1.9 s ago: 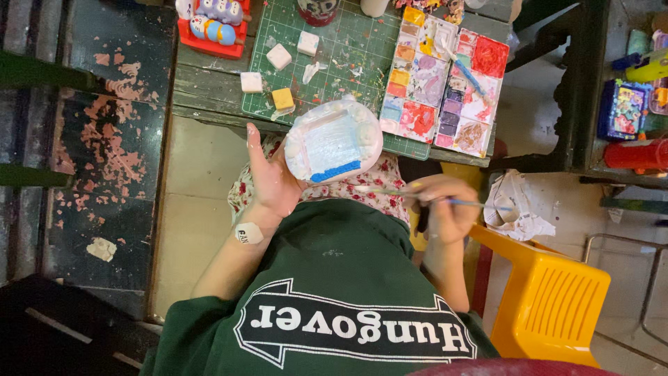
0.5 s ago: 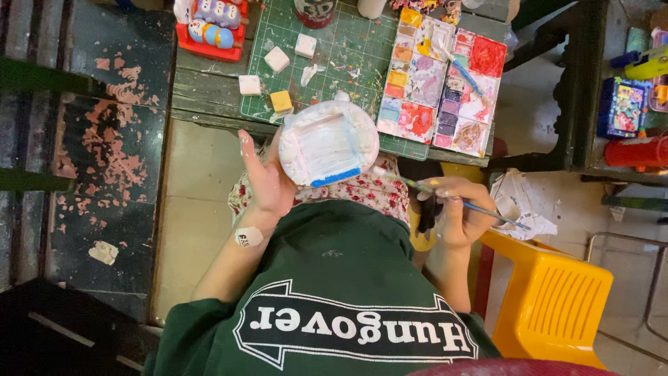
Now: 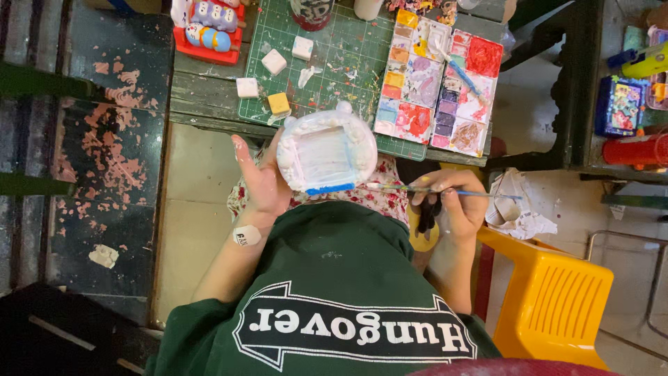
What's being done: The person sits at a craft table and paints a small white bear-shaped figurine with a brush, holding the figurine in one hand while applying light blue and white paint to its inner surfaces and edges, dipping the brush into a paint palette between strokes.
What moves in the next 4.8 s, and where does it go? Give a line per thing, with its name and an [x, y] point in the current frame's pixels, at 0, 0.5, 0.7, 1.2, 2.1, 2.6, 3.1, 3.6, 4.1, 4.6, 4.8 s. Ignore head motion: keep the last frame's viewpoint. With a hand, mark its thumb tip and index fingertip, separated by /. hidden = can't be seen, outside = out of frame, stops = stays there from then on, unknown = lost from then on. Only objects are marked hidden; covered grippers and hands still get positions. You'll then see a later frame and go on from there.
white bear-shaped figurine: [326, 151] [328, 171] [329, 176] [326, 167] [317, 170] [309, 165] [298, 160] [304, 160] [306, 158] stops
thin blue-handled paintbrush: [444, 191] [439, 170] [453, 158] [445, 206] [433, 185] [433, 185] [417, 192] [436, 180] [439, 183] [442, 183] [441, 172]
left hand: [233, 140]/[297, 120] [240, 135]/[310, 132] [241, 139]/[311, 134] [233, 140]/[302, 127] [221, 140]/[296, 126] [212, 142]/[287, 123] [198, 144]/[274, 119] [204, 146]/[272, 117] [207, 145]/[273, 118] [210, 148]/[273, 119] [214, 149]/[276, 120]
right hand: [451, 189]/[443, 186] [447, 169]/[438, 169] [459, 155]/[455, 151] [444, 203]/[443, 199] [434, 184]/[430, 182] [427, 180]/[422, 179] [414, 191]/[410, 188] [433, 180]/[431, 172] [435, 181]/[429, 176] [434, 179]/[431, 173] [435, 168]/[432, 165]

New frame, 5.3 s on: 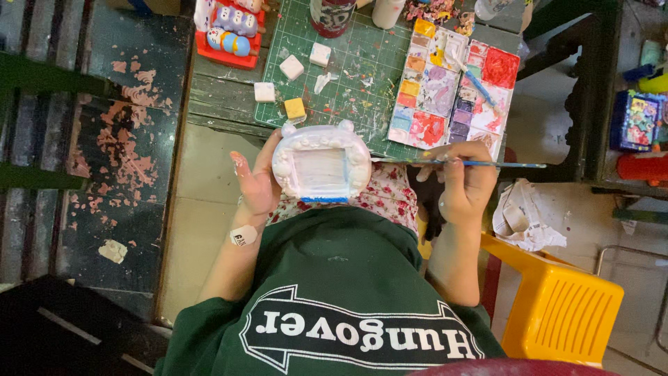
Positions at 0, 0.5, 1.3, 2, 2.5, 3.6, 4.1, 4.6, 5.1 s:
white bear-shaped figurine: [320, 163] [321, 166] [320, 170] [320, 170] [325, 175] [322, 185] stops
thin blue-handled paintbrush: [457, 162] [455, 159] [454, 156] [457, 149] [456, 152] [447, 154] [443, 153] [459, 173] [438, 189]
left hand: [225, 152]/[287, 124] [225, 153]/[288, 126] [222, 154]/[289, 128] [224, 155]/[290, 129] [232, 162]/[298, 135] [227, 162]/[300, 139] [229, 164]/[308, 146] [231, 168]/[306, 147] [224, 164]/[301, 144]
right hand: [453, 158]/[448, 158] [455, 154]/[448, 153] [461, 150]/[452, 154] [463, 146]/[455, 148] [458, 145]/[450, 145] [444, 149]/[439, 151] [442, 148]/[435, 150] [457, 172]/[452, 166] [437, 190]/[428, 180]

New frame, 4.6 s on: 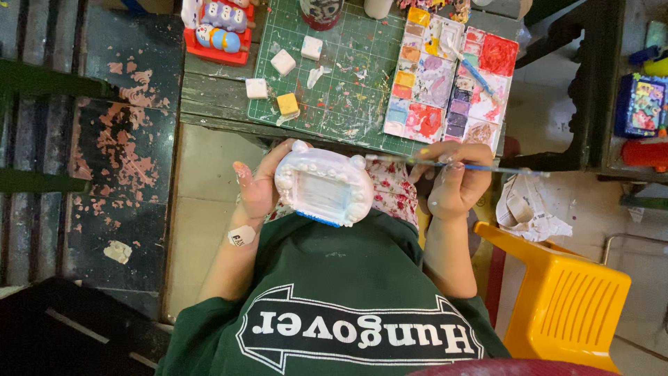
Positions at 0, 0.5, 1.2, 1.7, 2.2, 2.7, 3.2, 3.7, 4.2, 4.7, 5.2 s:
white bear-shaped figurine: [324, 186] [320, 182] [324, 179] [325, 172] [325, 170] [323, 168] [325, 167] [325, 168] [324, 168] stops
thin blue-handled paintbrush: [457, 165] [437, 182] [454, 160] [436, 182] [431, 180] [440, 166] [438, 137] [429, 112] [422, 86] [452, 88] [440, 116]
left hand: [228, 167]/[303, 143] [221, 163]/[298, 140] [231, 170]/[307, 146] [241, 171]/[309, 142] [253, 180]/[310, 143] [260, 183]/[308, 142] [266, 184]/[308, 144] [270, 183]/[308, 144] [267, 186]/[308, 146] [254, 180]/[305, 144] [236, 169]/[298, 139]
right hand: [455, 164]/[450, 158] [436, 183]/[427, 173] [453, 159]/[440, 154] [428, 176]/[424, 170] [414, 163]/[414, 163] [426, 149]/[417, 148] [415, 127]/[407, 130] [400, 106]/[394, 115] [407, 83]/[402, 97] [448, 81]/[435, 93] [444, 107]/[429, 114]

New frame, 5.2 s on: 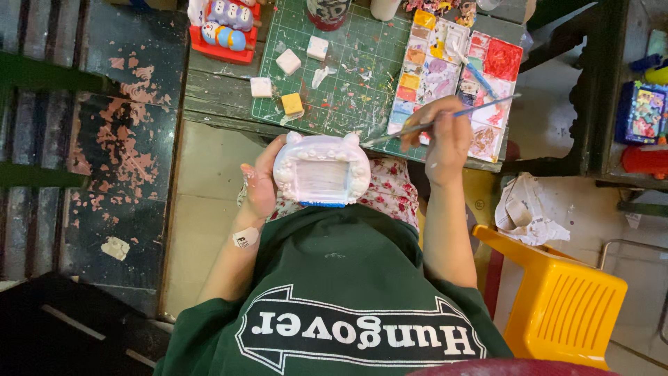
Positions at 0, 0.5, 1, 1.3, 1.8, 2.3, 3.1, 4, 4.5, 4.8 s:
white bear-shaped figurine: [322, 170] [321, 173] [328, 156] [334, 158] [308, 154] [294, 151] [297, 151] [293, 154] [292, 153] [300, 158]
thin blue-handled paintbrush: [443, 119] [446, 118] [396, 138] [405, 132] [391, 153] [471, 125] [451, 129] [458, 134] [446, 140] [470, 135]
left hand: [238, 167]/[300, 139] [235, 169]/[300, 139] [238, 144]/[298, 125] [252, 136]/[312, 140] [277, 140]/[310, 125] [259, 140]/[295, 126] [228, 135]/[292, 122] [223, 140]/[283, 124] [222, 140]/[279, 121] [234, 140]/[289, 126]
right hand: [448, 111]/[432, 117] [448, 115]/[433, 121] [416, 133]/[393, 132] [421, 134]/[401, 129] [387, 146]/[377, 138] [465, 120]/[458, 119] [443, 125]/[438, 125] [461, 126]/[450, 127] [443, 135]/[434, 135] [465, 127]/[459, 124]

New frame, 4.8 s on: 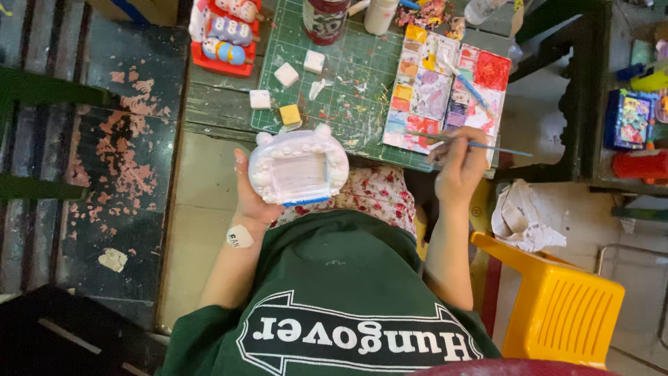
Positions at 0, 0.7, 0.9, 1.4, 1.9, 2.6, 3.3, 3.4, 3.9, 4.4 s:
white bear-shaped figurine: [299, 167] [313, 176] [314, 176] [314, 175] [310, 176] [308, 175] [311, 173] stops
thin blue-handled paintbrush: [463, 143] [428, 142] [432, 142] [432, 145] [425, 148] [427, 159] [419, 164] [417, 163] [429, 140] [430, 121]
left hand: [233, 150]/[287, 136] [254, 151]/[304, 143] [256, 150]/[304, 141] [254, 151]/[301, 141] [249, 151]/[301, 142] [248, 151]/[300, 140] [251, 150]/[304, 140] [251, 150]/[304, 140] [254, 149]/[302, 139] [257, 150]/[307, 143]
right hand: [458, 135]/[452, 132] [415, 137]/[406, 138] [423, 139]/[413, 140] [422, 143]/[413, 144] [419, 145]/[409, 148] [415, 155]/[405, 154] [407, 160]/[398, 159] [402, 159]/[393, 158] [411, 135]/[400, 140] [409, 123]/[396, 129]

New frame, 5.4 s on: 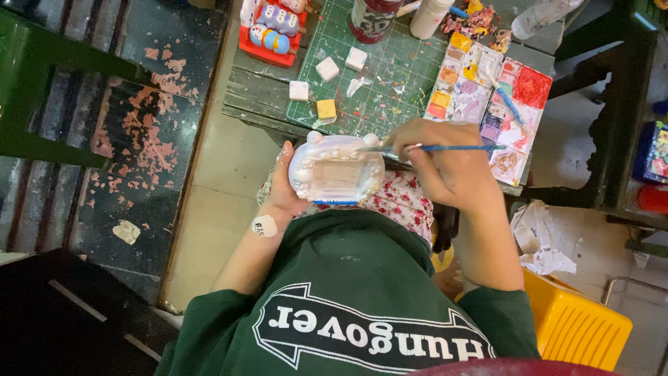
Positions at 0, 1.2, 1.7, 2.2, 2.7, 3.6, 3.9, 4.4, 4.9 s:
thin blue-handled paintbrush: [430, 147] [442, 105] [439, 112] [442, 138] [437, 197] [429, 191] [440, 174] [466, 157] [435, 194]
right hand: [411, 146]/[406, 146] [426, 106]/[415, 115] [425, 115]/[412, 125] [451, 133]/[438, 135] [418, 179]/[412, 180] [414, 174]/[407, 176] [426, 161]/[419, 163] [450, 148]/[438, 148] [413, 174]/[407, 176]

